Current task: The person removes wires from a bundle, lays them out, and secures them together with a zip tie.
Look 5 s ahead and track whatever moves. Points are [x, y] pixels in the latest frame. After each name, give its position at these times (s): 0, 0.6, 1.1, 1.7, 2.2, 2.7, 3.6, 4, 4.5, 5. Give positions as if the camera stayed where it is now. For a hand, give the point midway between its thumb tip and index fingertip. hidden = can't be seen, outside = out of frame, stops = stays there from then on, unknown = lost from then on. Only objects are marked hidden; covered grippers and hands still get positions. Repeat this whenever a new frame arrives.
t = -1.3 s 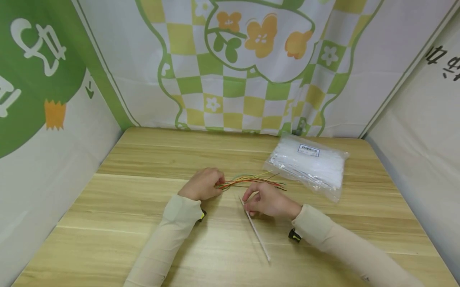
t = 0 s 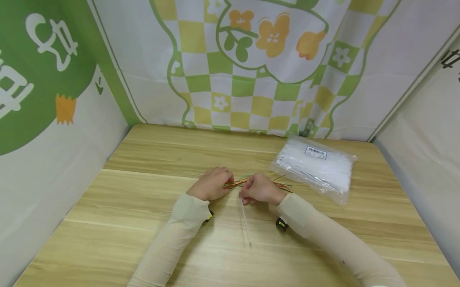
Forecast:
white zip tie: [244, 217] [246, 210] [244, 203] [243, 197] [242, 197] [238, 191] [238, 181] stops
left hand: [225, 187] [226, 181] [228, 176] [229, 172] [231, 171] [235, 166] stops
right hand: [235, 193] [240, 198] [244, 219] [240, 212] [241, 225] [248, 202] [231, 168] stops

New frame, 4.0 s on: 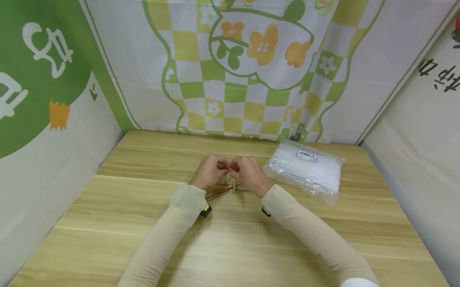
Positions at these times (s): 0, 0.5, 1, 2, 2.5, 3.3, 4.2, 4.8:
white zip tie: [231, 183] [231, 184] [234, 183] [233, 175] [232, 168] [232, 166] [230, 161] [230, 161]
left hand: [224, 169] [225, 170] [225, 169] [224, 178] [224, 184] [227, 187] [222, 187] [221, 186]
right hand: [224, 169] [223, 169] [224, 169] [228, 161] [227, 147] [224, 144] [228, 188] [232, 184]

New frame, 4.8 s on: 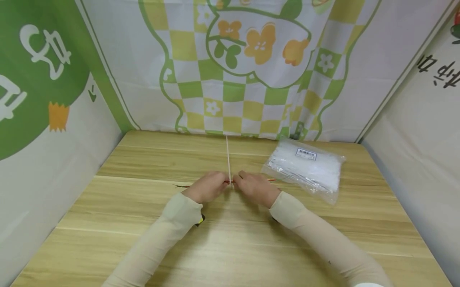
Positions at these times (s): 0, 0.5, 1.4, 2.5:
white zip tie: [229, 160] [234, 171] [229, 177] [230, 179]
left hand: [221, 185] [219, 188] [197, 186] [187, 187]
right hand: [231, 183] [234, 189] [246, 186] [262, 187]

